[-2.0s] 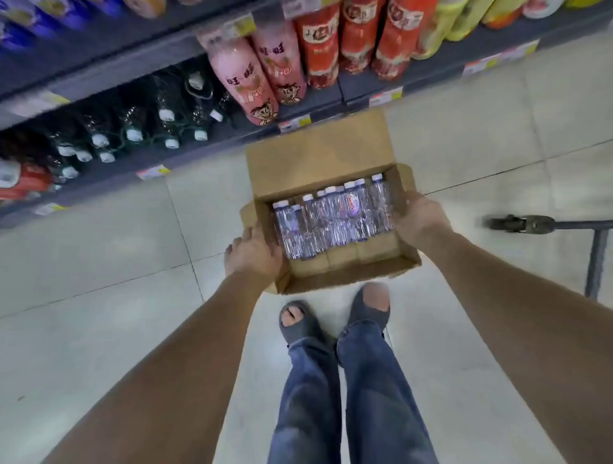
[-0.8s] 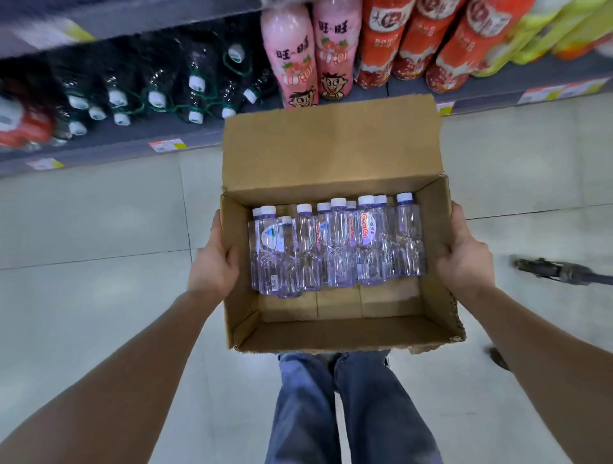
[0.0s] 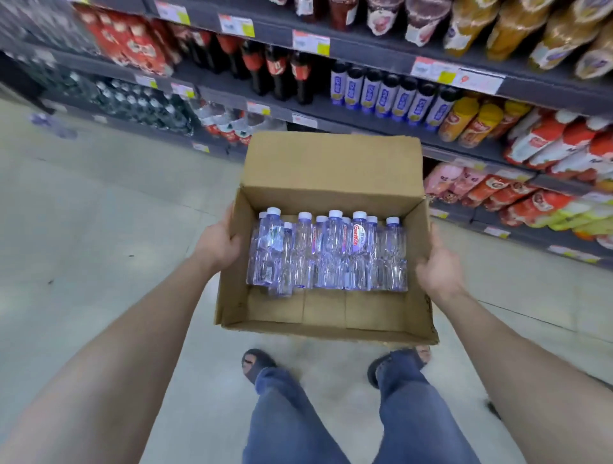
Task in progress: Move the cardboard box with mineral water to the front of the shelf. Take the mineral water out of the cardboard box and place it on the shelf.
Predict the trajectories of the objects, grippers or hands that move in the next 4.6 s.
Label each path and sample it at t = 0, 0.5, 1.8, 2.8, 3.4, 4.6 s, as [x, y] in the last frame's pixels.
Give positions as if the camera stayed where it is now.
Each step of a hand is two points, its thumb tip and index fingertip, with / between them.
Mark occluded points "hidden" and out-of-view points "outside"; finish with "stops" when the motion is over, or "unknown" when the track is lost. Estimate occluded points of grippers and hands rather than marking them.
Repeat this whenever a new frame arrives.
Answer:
open cardboard box: [328, 254] [163, 229] [170, 187] [209, 195] stops
small Ganten water bottle: [269, 247] [269, 247] [269, 247] [269, 247] [187, 185] [27, 45]
small Ganten water bottle: [358, 251] [358, 251] [358, 251] [358, 251] [215, 193] [24, 41]
left hand: [237, 237]/[233, 201] [62, 214]/[59, 174] [121, 170]/[124, 150] [171, 184]/[170, 169] [192, 187]/[183, 181] [35, 51]/[23, 31]
right hand: [421, 263]/[434, 223] [264, 232]/[272, 193] [217, 202]/[225, 181] [241, 206]/[247, 194] [218, 189]/[234, 191] [49, 59]/[62, 42]

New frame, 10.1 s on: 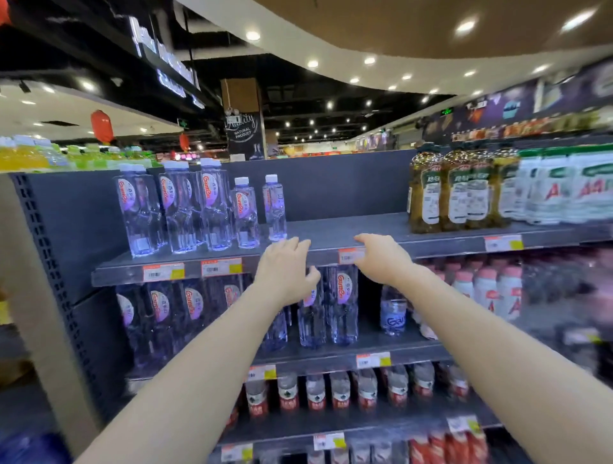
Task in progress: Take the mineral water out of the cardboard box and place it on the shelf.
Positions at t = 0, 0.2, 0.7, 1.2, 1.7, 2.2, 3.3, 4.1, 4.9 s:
small Ganten water bottle: hidden hidden hidden outside outside outside outside [553, 434] [272, 226]
small Ganten water bottle: hidden hidden hidden outside outside outside outside outside [336, 234]
left hand: [313, 266]/[304, 240] [341, 313]/[329, 283] [503, 395]/[474, 355] outside outside outside outside [568, 415]/[497, 369] [285, 216]/[255, 200]
right hand: [360, 257]/[355, 238] [409, 317]/[403, 296] [589, 412]/[569, 381] outside outside outside outside outside/[579, 328] [323, 215]/[328, 211]

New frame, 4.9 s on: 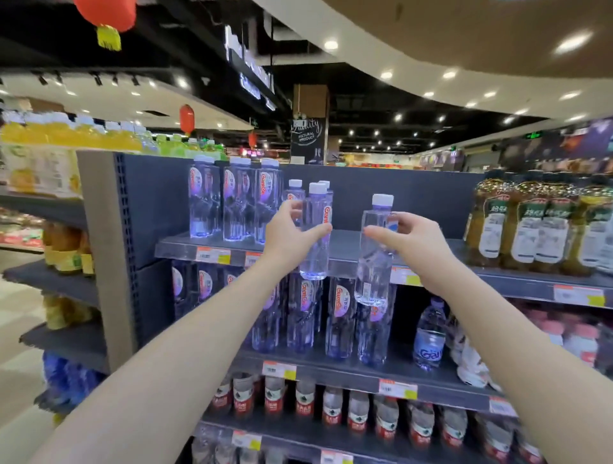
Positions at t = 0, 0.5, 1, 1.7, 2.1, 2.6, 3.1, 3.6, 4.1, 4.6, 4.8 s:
small Ganten water bottle: [315, 232] [324, 216] stops
small Ganten water bottle: [376, 251] [364, 211] [362, 205] [350, 211] [346, 210] stops
left hand: [330, 224]/[304, 205] [333, 204]/[319, 197] [328, 210]/[320, 206] [323, 221]/[310, 210] [322, 227]/[309, 214] [319, 214]/[306, 205] [314, 217]/[308, 203] [310, 224]/[305, 204] [314, 234]/[307, 216] [315, 257]/[308, 234] [333, 300]/[327, 273]
right hand: [367, 229]/[372, 226] [358, 197]/[362, 193] [358, 193]/[363, 192] [345, 199]/[350, 198] [342, 197]/[345, 194] [341, 204]/[355, 196] [342, 222]/[354, 202] [340, 219]/[347, 207] [342, 218]/[350, 204] [366, 246]/[364, 230] [388, 288]/[390, 277]

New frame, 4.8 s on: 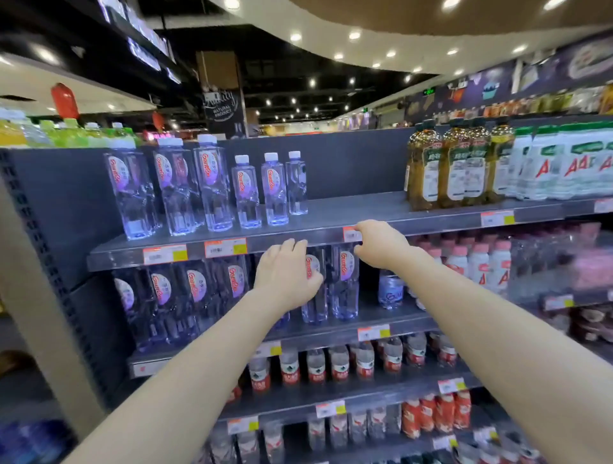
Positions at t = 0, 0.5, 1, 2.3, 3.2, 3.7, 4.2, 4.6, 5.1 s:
small Ganten water bottle: hidden outside outside outside outside [556, 428] outside [535, 330] [319, 258]
small Ganten water bottle: hidden outside outside outside outside [607, 418] outside outside [372, 197]
left hand: [315, 269]/[302, 245] [491, 377]/[462, 340] outside outside outside [582, 433]/[542, 409] outside/[580, 354] [576, 326]/[491, 283] [340, 248]/[294, 224]
right hand: [361, 247]/[359, 236] [568, 381]/[552, 353] outside outside outside [597, 424]/[588, 402] outside [586, 278]/[556, 239] [357, 195]/[365, 175]

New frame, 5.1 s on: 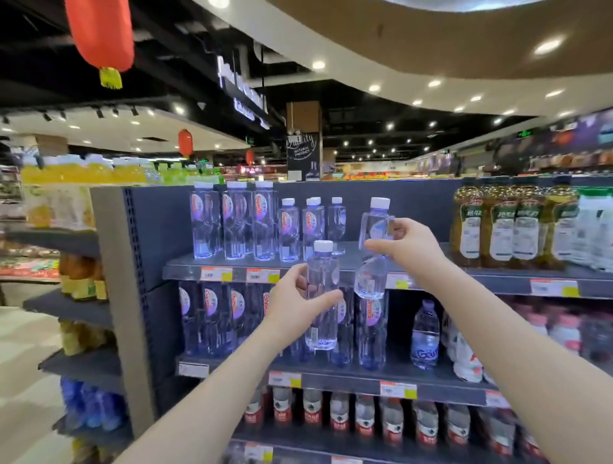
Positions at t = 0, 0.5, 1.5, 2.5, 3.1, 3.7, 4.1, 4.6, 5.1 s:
small Ganten water bottle: [322, 297] [303, 269] [311, 256] [339, 232] stops
small Ganten water bottle: [374, 249] [339, 229] [336, 230] hidden hidden hidden hidden hidden hidden
left hand: [339, 290]/[309, 263] [312, 260]/[292, 244] [316, 250]/[305, 235] [330, 241]/[313, 226] [321, 254]/[312, 244] [318, 264]/[312, 251] [332, 287]/[327, 269] [423, 390]/[409, 348] outside
right hand: [364, 244]/[380, 227] [330, 227]/[342, 214] [327, 225]/[347, 214] [331, 224]/[341, 216] [329, 225]/[338, 218] [329, 230]/[351, 219] [368, 257]/[366, 239] [504, 392]/[498, 378] outside

